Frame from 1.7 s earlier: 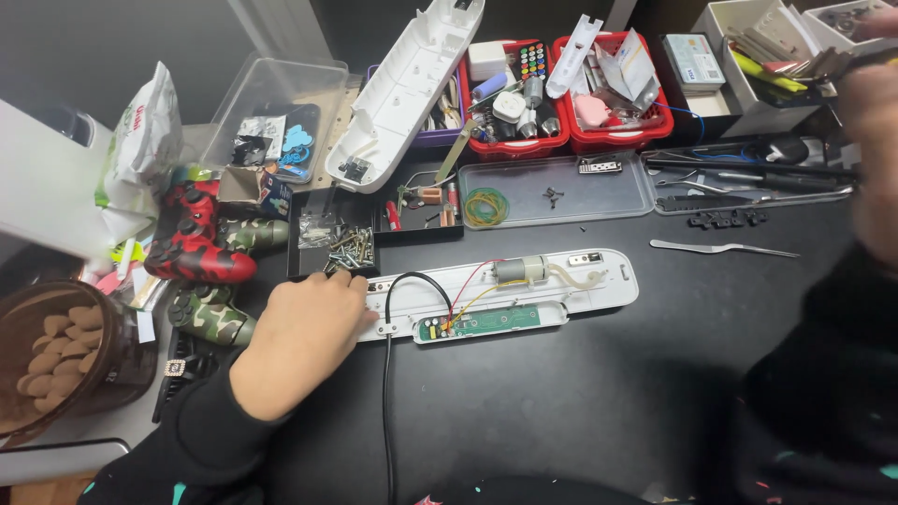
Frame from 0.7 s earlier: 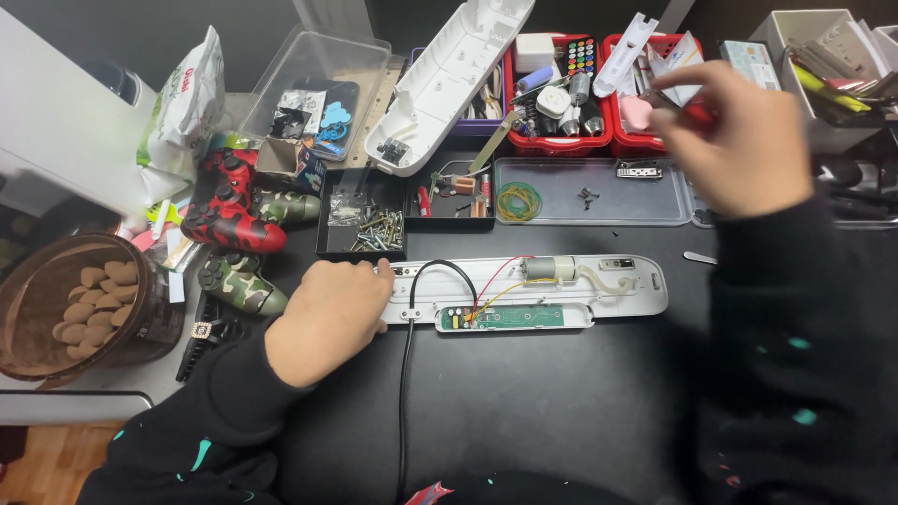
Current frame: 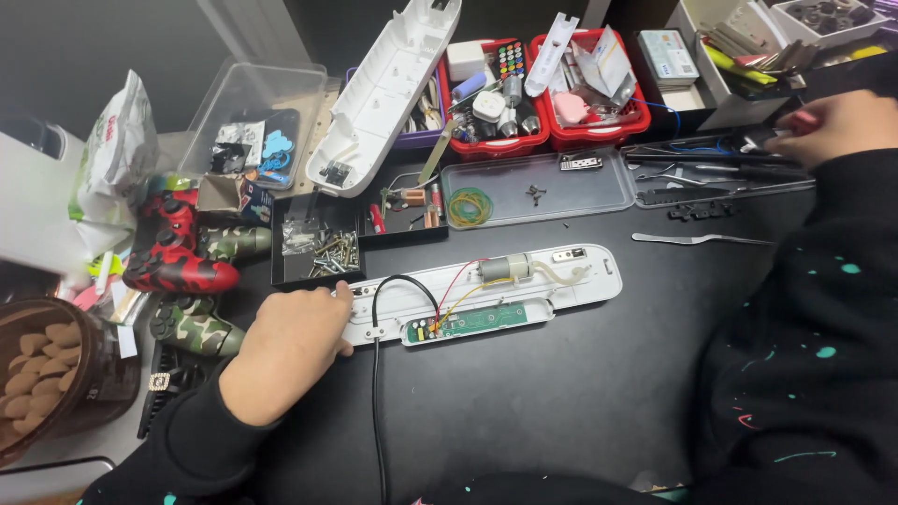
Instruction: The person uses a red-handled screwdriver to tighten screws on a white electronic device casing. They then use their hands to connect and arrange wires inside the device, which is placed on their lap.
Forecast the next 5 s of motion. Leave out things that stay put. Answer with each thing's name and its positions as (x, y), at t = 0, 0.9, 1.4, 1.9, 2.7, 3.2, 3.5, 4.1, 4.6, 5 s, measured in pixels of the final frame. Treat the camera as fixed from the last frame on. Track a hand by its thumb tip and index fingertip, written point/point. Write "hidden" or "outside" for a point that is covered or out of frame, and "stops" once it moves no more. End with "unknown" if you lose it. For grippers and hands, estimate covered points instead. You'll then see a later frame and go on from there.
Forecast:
red-handled screwdriver: (800, 122) (754, 81) (638, 240) (510, 293) (507, 277) (549, 257) (569, 246) (622, 160) (637, 132) (677, 131)
blue wire with white connector: (672, 118) (723, 124) (489, 242) (447, 275) (441, 304) (487, 325) (506, 316) (489, 255) (480, 259) (473, 261)
left hand: (340, 345)/(339, 286) (337, 340)/(339, 285) (422, 328)/(410, 273) (445, 337)/(439, 293) (455, 360)/(448, 300) (464, 390)/(479, 379) (453, 367)/(464, 374) (432, 325)/(431, 327) (434, 321)/(440, 319) (433, 340)/(408, 341)
right hand: (764, 147)/(782, 129) (735, 90)/(737, 79) (554, 232)/(566, 232) (459, 309)/(457, 302) (465, 293)/(468, 297) (491, 264)/(490, 270) (511, 247)/(507, 249) (559, 151)/(564, 140) (581, 128)/(595, 113) (608, 125)/(620, 101)

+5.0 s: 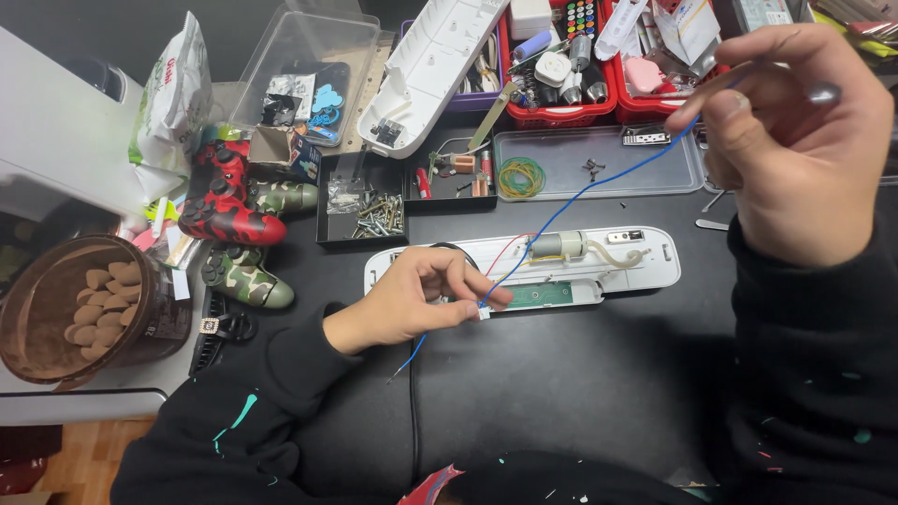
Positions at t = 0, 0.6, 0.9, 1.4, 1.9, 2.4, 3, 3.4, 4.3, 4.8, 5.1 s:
red-handled screwdriver: (800, 95) hidden hidden hidden hidden (845, 253) (799, 252) (805, 253) (786, 234) (790, 177) (788, 185)
blue wire with white connector: (544, 229) (558, 240) (559, 241) (580, 255) (579, 270) (575, 274) (574, 274) (573, 273) (569, 264) (566, 242) (575, 242)
left hand: (480, 311)/(455, 309) (487, 319)/(478, 299) (493, 320)/(492, 295) (494, 298)/(488, 298) (489, 292)/(488, 288) (500, 292)/(486, 295) (489, 274)/(468, 302) (500, 288)/(474, 300) (484, 292)/(472, 304) (470, 301)/(468, 305) (454, 281)/(458, 282)
right hand: (711, 86)/(730, 57) (773, 93)/(784, 52) (794, 107)/(802, 55) (785, 172)/(793, 180) (746, 233)/(760, 243) (709, 239)/(700, 244) (679, 238)/(676, 241) (684, 243)/(679, 245) (682, 218)/(683, 225) (684, 181)/(694, 161) (690, 179)/(691, 159)

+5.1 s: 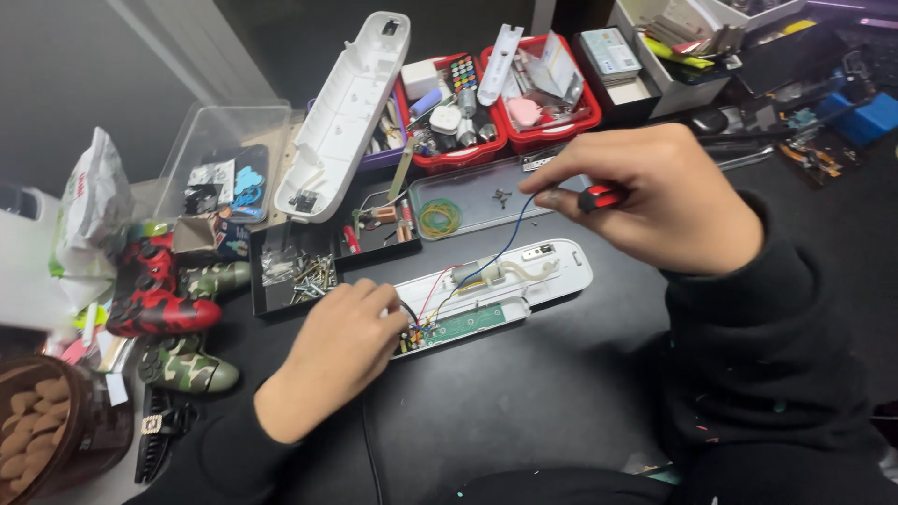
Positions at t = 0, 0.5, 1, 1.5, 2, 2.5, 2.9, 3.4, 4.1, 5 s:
red-handled screwdriver: (600, 198) (596, 218) (512, 335) (528, 253) (548, 273) (537, 293) stops
blue wire with white connector: (477, 271) (472, 281) (456, 293) (441, 306) (409, 308) (422, 335) (425, 335) (399, 319) (377, 306) (406, 389)
white device casing with circuit board: (456, 302) (456, 302) (456, 302) (453, 310) (440, 326) (438, 333) stops
left hand: (391, 328)/(395, 328) (384, 304)/(382, 312) (446, 367)/(459, 336) (409, 338)/(436, 319) (376, 315)/(391, 283) (376, 324)/(397, 285) (387, 330)/(411, 325) (485, 322)/(494, 321) (463, 335)/(458, 339) (493, 337)/(470, 341)
right hand: (534, 206)/(528, 190) (541, 220)/(521, 215) (479, 327)/(455, 333) (496, 255)/(490, 230) (530, 266)/(529, 269) (523, 284)/(517, 286) (517, 284)/(518, 285) (516, 287)/(517, 286) (514, 286)/(516, 286) (523, 285)/(517, 286)

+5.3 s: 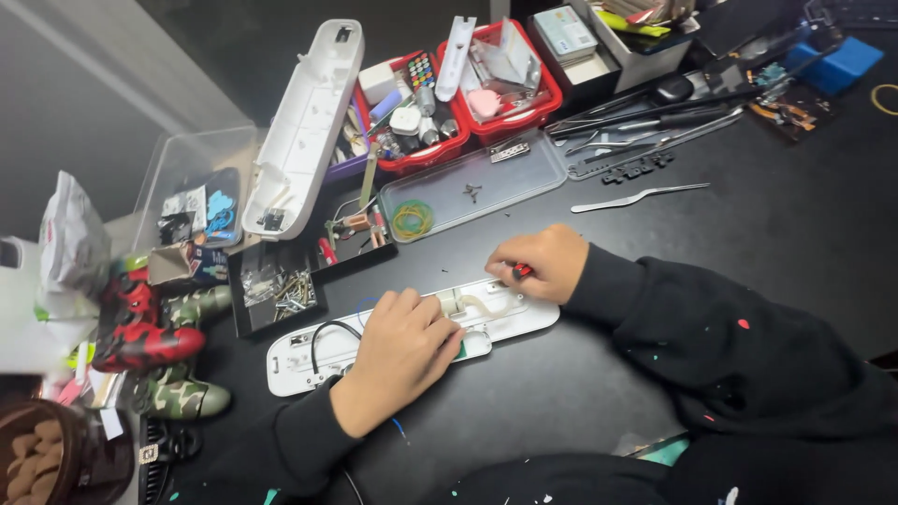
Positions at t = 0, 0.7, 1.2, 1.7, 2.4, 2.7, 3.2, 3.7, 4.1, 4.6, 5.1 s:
red-handled screwdriver: (522, 271) (512, 286) (507, 292) (507, 289) (513, 274) (518, 265) (525, 221) (519, 233) (526, 277) (518, 288) (515, 292)
blue wire with white connector: (397, 425) (369, 320) (374, 322) (377, 332) (408, 418) (462, 341) stops
small black screw: (507, 213) (507, 213) (507, 213) (507, 213) (507, 213) (507, 213) (503, 214) (498, 255) (493, 294) (492, 301) (491, 303)
left hand: (456, 327)/(445, 332) (470, 327)/(458, 334) (467, 319)/(452, 340) (475, 323)/(465, 329) (484, 304)/(478, 303) (479, 304)/(482, 295) (478, 306)/(485, 305) stops
right hand: (491, 269)/(496, 272) (481, 284)/(489, 288) (491, 307)/(487, 312) (486, 309)/(486, 307) (489, 291)/(495, 292) (494, 273)/(500, 272) (509, 219)/(509, 210) (507, 233)/(508, 225) (498, 291)/(507, 288) (498, 295)/(509, 293) (503, 299)/(508, 294)

